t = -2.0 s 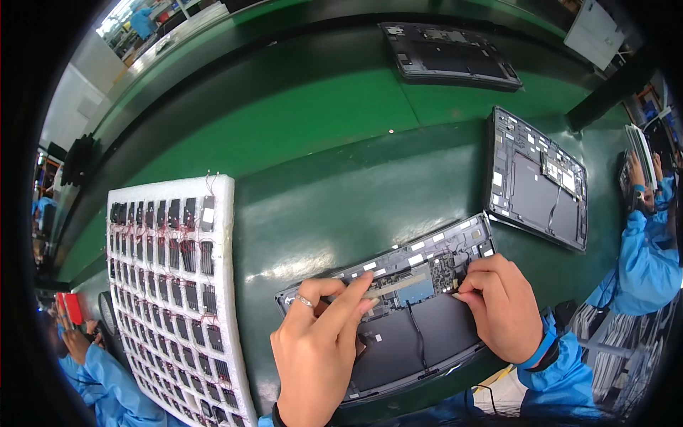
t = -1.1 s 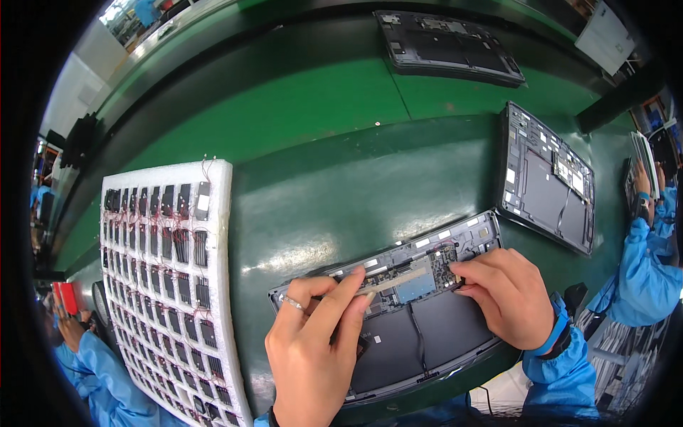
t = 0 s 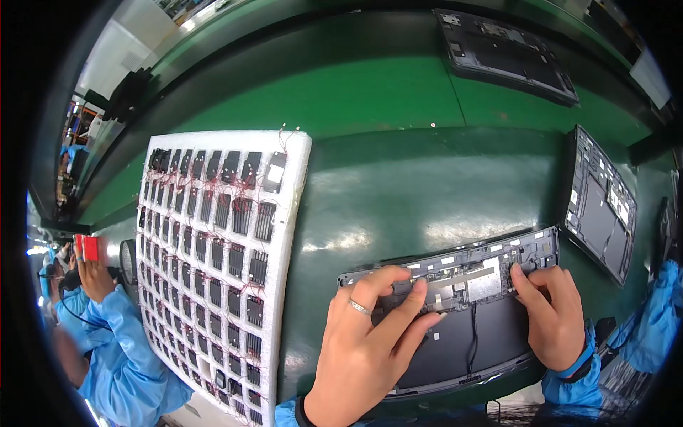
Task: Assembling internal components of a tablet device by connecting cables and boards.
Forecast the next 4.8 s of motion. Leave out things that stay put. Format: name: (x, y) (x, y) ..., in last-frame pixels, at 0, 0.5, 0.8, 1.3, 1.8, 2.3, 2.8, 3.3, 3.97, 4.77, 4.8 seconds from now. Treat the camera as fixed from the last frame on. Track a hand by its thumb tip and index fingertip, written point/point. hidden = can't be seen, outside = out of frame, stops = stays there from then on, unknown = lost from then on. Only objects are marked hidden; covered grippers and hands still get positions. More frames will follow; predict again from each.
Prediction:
left hand: (426, 315)/(430, 278) (419, 306)/(421, 273) (419, 303)/(425, 275) (420, 307)/(435, 286) (432, 320)/(438, 284) (444, 319)/(451, 284) (447, 327)/(460, 288) (452, 325)/(469, 286) (447, 329)/(468, 287) (407, 346)/(406, 295) (408, 346)/(406, 296)
right hand: (530, 304)/(515, 269) (530, 303)/(516, 265) (527, 303)/(514, 264) (521, 305)/(513, 265) (492, 319)/(498, 271) (513, 309)/(524, 269) (490, 315)/(485, 279) (516, 261)/(524, 248) (490, 307)/(494, 274) (531, 308)/(512, 283) (531, 307)/(512, 281)

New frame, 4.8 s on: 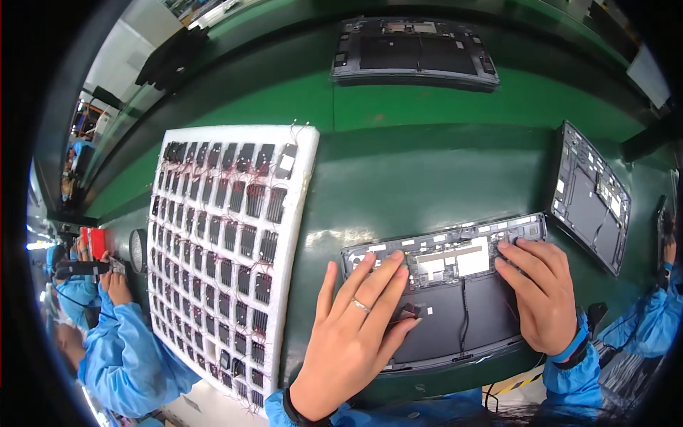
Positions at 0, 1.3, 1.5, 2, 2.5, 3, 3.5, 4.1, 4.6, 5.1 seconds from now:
open grey tablet chassis: (450, 297) (449, 292) (450, 292) (450, 290) (451, 294) (458, 288) (458, 279) (462, 277) (462, 280) (455, 283)
circuit board with silver shield: (455, 262) (454, 259) (456, 258) (457, 257) (463, 254) (472, 251) (463, 256) (465, 259) (469, 255) (462, 253)
left hand: (406, 325)/(403, 274) (420, 316)/(425, 278) (416, 310)/(417, 274) (420, 302)/(426, 275) (427, 329)/(431, 297) (423, 313)/(447, 281) (444, 312)/(464, 283) (436, 310)/(458, 284) (441, 324)/(463, 278) (436, 316)/(454, 277)
right hand: (523, 292)/(503, 264) (500, 300)/(494, 266) (499, 301)/(493, 267) (495, 298)/(486, 264) (505, 296)/(497, 268) (521, 302)/(501, 265) (529, 292)/(503, 262) (536, 288)/(509, 260) (525, 293)/(500, 271) (503, 299)/(480, 266)

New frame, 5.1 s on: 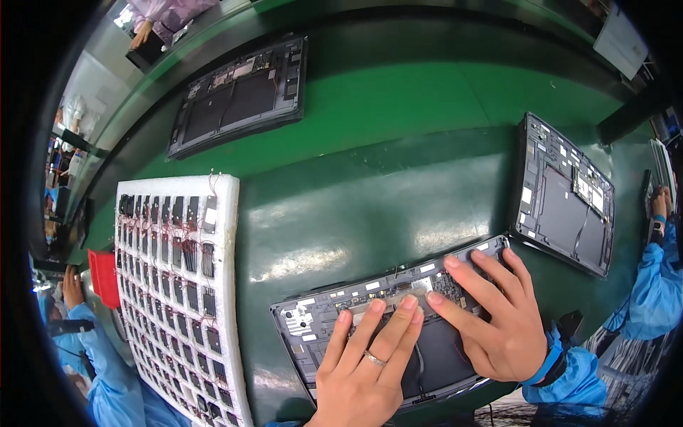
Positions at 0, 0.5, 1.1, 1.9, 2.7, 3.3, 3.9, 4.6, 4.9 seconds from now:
open grey tablet chassis: (403, 329) (416, 314) (414, 277) (393, 217) (390, 104) (344, 80) stops
open grey tablet chassis: (239, 96) (239, 96) (239, 96) (239, 96) (235, 131) (232, 137) (205, 123) (401, 329) (396, 328)
circuit board with silver shield: (403, 300) (343, 29) stops
left hand: (396, 354)/(413, 310) (408, 342)/(401, 287) (141, 287)/(137, 279) (137, 196)/(134, 183) (182, 154)/(184, 161) (179, 155)/(183, 160) (140, 155)/(147, 150) (311, 356)/(308, 339) (283, 415)/(258, 370)
right hand: (471, 330)/(437, 301) (516, 309)/(524, 269) (483, 317)/(507, 278) (463, 287)/(497, 229) (439, 158)/(472, 113) (244, 178)/(276, 137) (203, 151)/(261, 112) (498, 386)/(520, 342) (534, 367)/(542, 336)

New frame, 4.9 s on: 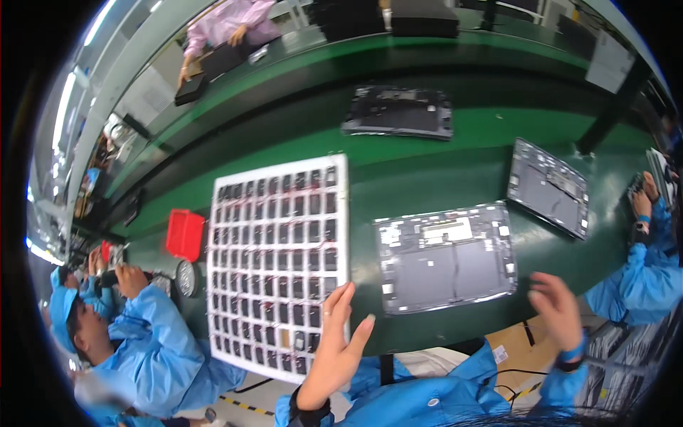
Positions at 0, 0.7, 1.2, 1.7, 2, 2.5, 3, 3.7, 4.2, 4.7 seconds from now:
small black wired speaker: hidden (311, 333) (310, 330) (310, 327) (309, 325) (310, 325) (306, 324) (306, 280) (309, 230) hidden
left hand: (367, 322)/(353, 288) (295, 352)/(290, 345) (314, 337)/(304, 324) (332, 329)/(319, 321) (316, 335)/(305, 326) (311, 337)/(300, 323) (311, 334)/(296, 321) (260, 320)/(256, 304) (296, 244)/(304, 210) (343, 241)/(356, 235)
right hand: (533, 297)/(537, 277) (552, 231)/(547, 229) (500, 225)/(495, 220) unknown

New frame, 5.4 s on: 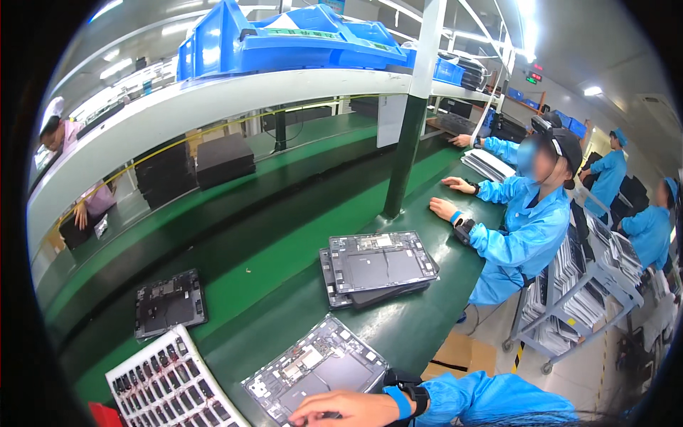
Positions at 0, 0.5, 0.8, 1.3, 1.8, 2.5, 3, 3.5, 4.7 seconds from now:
circuit board with silver shield: (303, 362) (303, 362) (303, 362) (303, 362) (303, 362) (302, 364) (310, 366) (312, 377) (311, 376)
small black wired speaker: hidden outside outside (302, 408) (289, 405) (255, 422) (267, 405) (271, 410) hidden
left hand: outside outside/(297, 426) outside/(277, 421) (258, 417)/(243, 402) (296, 417)/(283, 401) (263, 411)/(264, 407) (276, 392)/(277, 389) (280, 391)/(287, 392) (286, 408)/(289, 388)
right hand: outside/(297, 422) (319, 426)/(311, 423) (311, 416)/(309, 413) (304, 403)/(304, 404) (294, 403)/(293, 399) (296, 372)/(287, 360) (316, 379)/(295, 361) (320, 386)/(298, 370) (307, 378)/(286, 369)

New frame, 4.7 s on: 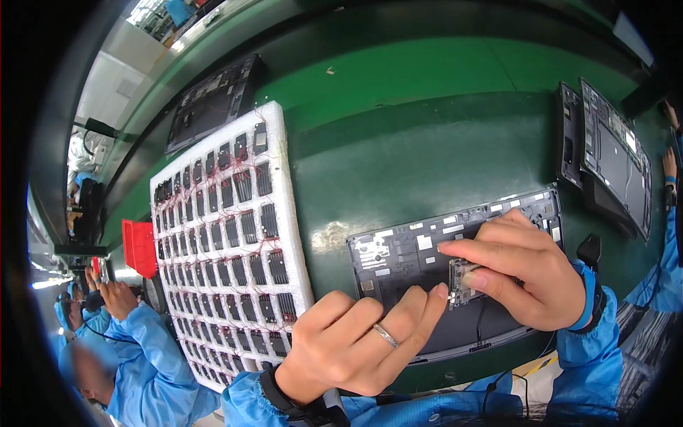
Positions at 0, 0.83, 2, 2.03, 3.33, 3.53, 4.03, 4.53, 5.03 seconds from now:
circuit board with silver shield: (478, 281) (481, 279) (486, 273) (486, 272) (487, 271) (480, 262) (478, 253) (486, 266) (486, 262)
small black wired speaker: hidden (373, 309) (377, 317) (377, 317) hidden hidden hidden (385, 327) (378, 346)
left hand: (400, 319)/(432, 290) (420, 299)/(425, 293) (427, 300)/(429, 285) (427, 299)/(429, 284) (429, 290)/(458, 265) (437, 276)/(450, 259) (448, 275)/(453, 258) (422, 353)/(417, 353) (422, 371)/(379, 382)
right hand: (473, 285)/(449, 250) (473, 283)/(450, 247) (476, 277)/(458, 244) (477, 277)/(459, 247) (481, 279)/(477, 272) (477, 276)/(478, 262) (473, 268)/(481, 253) (487, 261)/(492, 244) (488, 255)/(492, 240)

